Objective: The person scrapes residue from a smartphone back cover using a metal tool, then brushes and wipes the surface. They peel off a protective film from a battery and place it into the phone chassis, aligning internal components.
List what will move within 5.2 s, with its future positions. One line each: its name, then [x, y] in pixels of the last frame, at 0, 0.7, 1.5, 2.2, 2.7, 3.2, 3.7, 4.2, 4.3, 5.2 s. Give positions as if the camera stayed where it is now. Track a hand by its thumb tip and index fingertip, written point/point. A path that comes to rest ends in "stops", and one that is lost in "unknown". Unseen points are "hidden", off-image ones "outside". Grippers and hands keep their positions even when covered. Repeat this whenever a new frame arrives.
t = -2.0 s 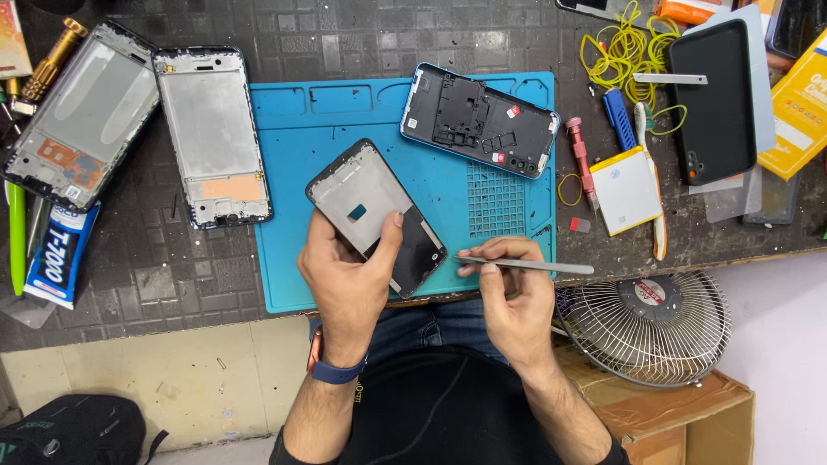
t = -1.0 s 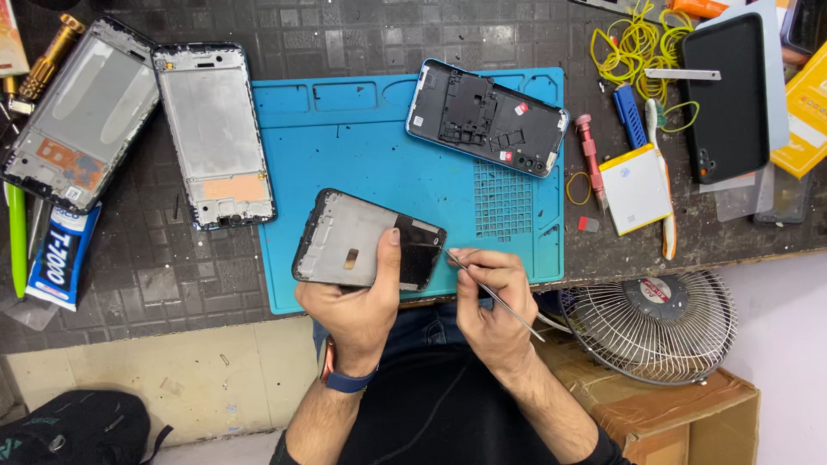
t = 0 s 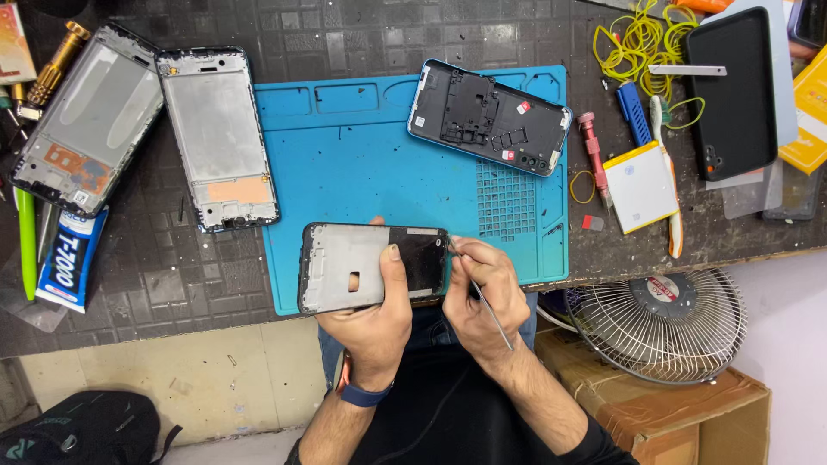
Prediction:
black and silver phone panel: [372, 266] [363, 241] [363, 236] [376, 224] stops
metal tweezers: [482, 297] [483, 290] [494, 289] [547, 264] [527, 250] [526, 251] [525, 253] [504, 284] [505, 286] [513, 248]
left hand: [392, 251]/[373, 230] [382, 234]/[370, 212] [381, 228]/[373, 209] [399, 223]/[374, 210] [400, 223]/[372, 210] [399, 223]/[372, 208] [400, 223]/[372, 210] [399, 216]/[374, 204] [397, 214]/[370, 200] [399, 216]/[368, 207]
right hand: [455, 255]/[466, 265] [455, 251]/[469, 260] [458, 245]/[473, 257] [497, 253]/[513, 239] [486, 254]/[492, 244] [485, 254]/[490, 245] [484, 254]/[491, 245] [468, 257]/[477, 253] [469, 260]/[478, 255] [479, 255]/[480, 247]

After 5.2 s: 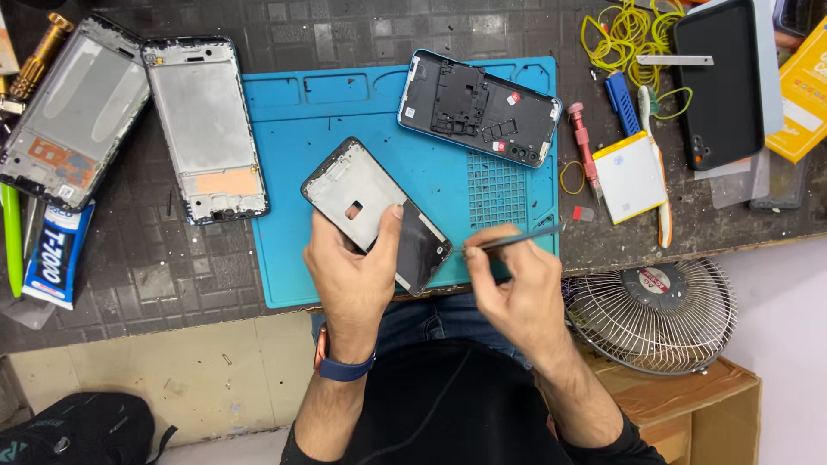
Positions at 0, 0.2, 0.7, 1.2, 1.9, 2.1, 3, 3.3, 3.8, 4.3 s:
black and silver phone panel: [376, 214] [377, 215] [377, 214] [372, 215] [350, 251] [346, 252] [347, 250] [347, 253] [347, 251] [376, 264]
metal tweezers: [508, 240] [508, 240] [502, 253] [555, 247] [512, 251] [492, 248] [482, 250] [479, 250] [484, 230] [534, 254]
left hand: [394, 209]/[363, 201] [395, 211]/[366, 194] [398, 211]/[370, 201] [393, 211]/[362, 200] [376, 246]/[352, 239] [374, 244]/[351, 235] [376, 243]/[356, 234] [376, 244]/[352, 231] [379, 242]/[352, 231] [402, 265]/[381, 249]
right hand: [474, 248]/[475, 240] [471, 242]/[472, 236] [463, 263]/[463, 256] [502, 261]/[504, 253] [468, 252]/[471, 243] [455, 245]/[460, 238] [444, 238]/[449, 233] [444, 242]/[446, 236] [444, 243]/[446, 237] [477, 261]/[480, 252]

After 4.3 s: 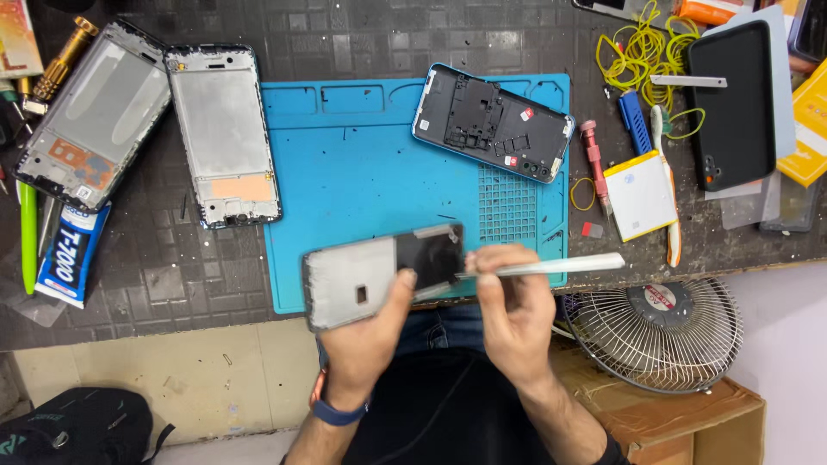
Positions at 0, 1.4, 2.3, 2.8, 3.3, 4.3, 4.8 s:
black and silver phone panel: [382, 274] [334, 243] [337, 240] [337, 241] [340, 242] stops
metal tweezers: [541, 267] [487, 211] [470, 202] [466, 214] [453, 252] [463, 237] [463, 220]
left hand: [409, 275]/[388, 259] [352, 247]/[324, 183] [355, 243]/[335, 185] [357, 243]/[337, 186] [356, 244]/[337, 186] [362, 249]/[336, 187] [365, 247]/[339, 190]
right hand: [484, 272]/[487, 264] [450, 219]/[454, 209] [436, 205]/[440, 199] [431, 211]/[434, 209] [421, 230]/[428, 220] [426, 220]/[430, 211] [428, 213]/[429, 206]

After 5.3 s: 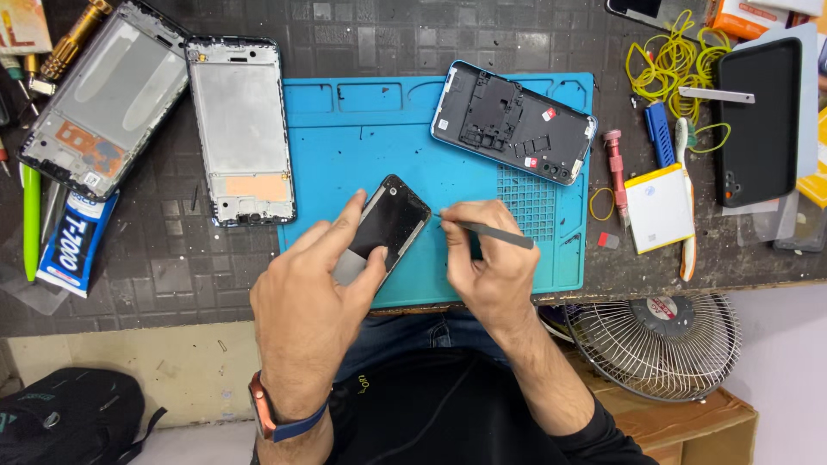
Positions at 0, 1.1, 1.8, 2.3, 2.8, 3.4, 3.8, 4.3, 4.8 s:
black and silver phone panel: [366, 247] [370, 249] [371, 249] [374, 249] [355, 237] [321, 248] stops
metal tweezers: [483, 229] [432, 294] [401, 317] [432, 316] [471, 322] [478, 248] [480, 248] [481, 248] [454, 267]
left hand: [384, 253]/[359, 192] [379, 246]/[349, 218] [382, 246]/[348, 221] [384, 245]/[349, 216] [366, 241]/[333, 218] [353, 243]/[340, 236] [353, 244]/[336, 239] stops
right hand: [449, 216]/[451, 214] [402, 287]/[404, 284] [370, 325]/[369, 318] [400, 296]/[404, 287] [434, 314]/[422, 309] [438, 245]/[447, 235] [441, 245]/[447, 237] [443, 244]/[448, 235] [425, 270]/[426, 264]

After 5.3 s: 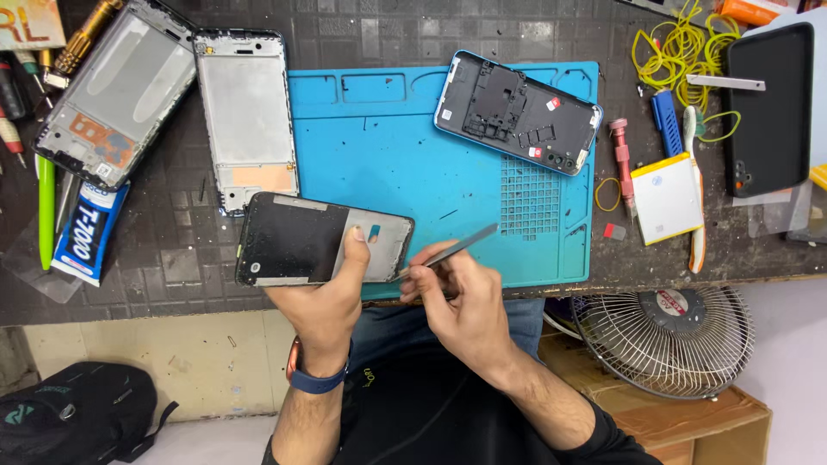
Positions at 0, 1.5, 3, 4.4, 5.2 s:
black and silver phone panel: [324, 242] [326, 235] [484, 290] [439, 163] [400, 219]
metal tweezers: [446, 252] [538, 211] [539, 225] stops
white and orange toothbrush: [696, 189] [696, 189] [634, 320] [580, 263] [581, 282]
left hand: [356, 232]/[334, 227] [356, 236]/[319, 215] [436, 243]/[518, 209] [444, 178]/[437, 82] [328, 168]/[426, 127]
right hand: [418, 267]/[417, 264] [539, 231]/[541, 198] [638, 334]/[686, 317] [576, 294]/[590, 258] [579, 301]/[585, 281]

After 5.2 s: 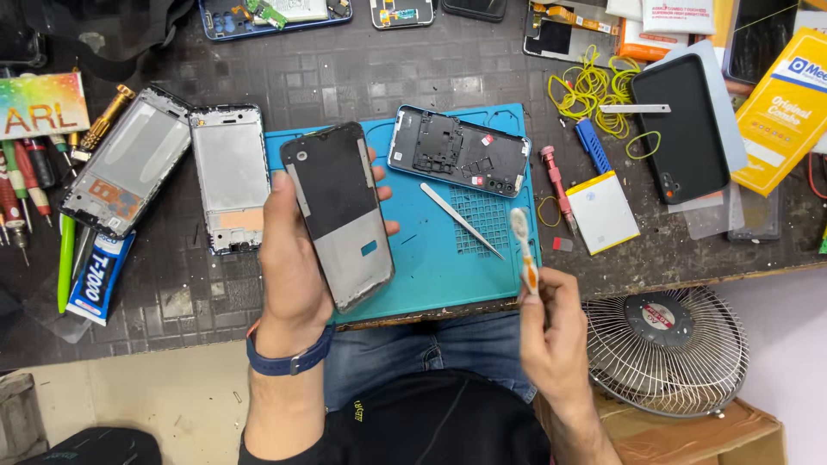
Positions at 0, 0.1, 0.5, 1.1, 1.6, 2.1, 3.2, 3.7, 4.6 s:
black and silver phone panel: [339, 217] [342, 221] [368, 230] [381, 225] [398, 249] [357, 232] [359, 241] [346, 243] [344, 236]
white and orange toothbrush: [530, 278] [512, 280] [445, 269] [452, 280] [449, 228] [441, 290] [476, 312] [517, 354] [463, 352]
left hand: [273, 177]/[354, 148] [274, 180]/[359, 154] [324, 203]/[390, 183] [380, 206]/[393, 182] [386, 216]/[408, 227] [331, 194]/[371, 165] [327, 221]/[374, 179] [298, 219]/[356, 178] [282, 231]/[357, 172]
right hand: [529, 294]/[530, 275] [515, 299]/[531, 264] [458, 306]/[437, 247] [453, 313]/[442, 255] [460, 284]/[450, 235] [463, 324]/[442, 273] [487, 336]/[471, 291] [519, 367]/[520, 334] [464, 350]/[447, 329]

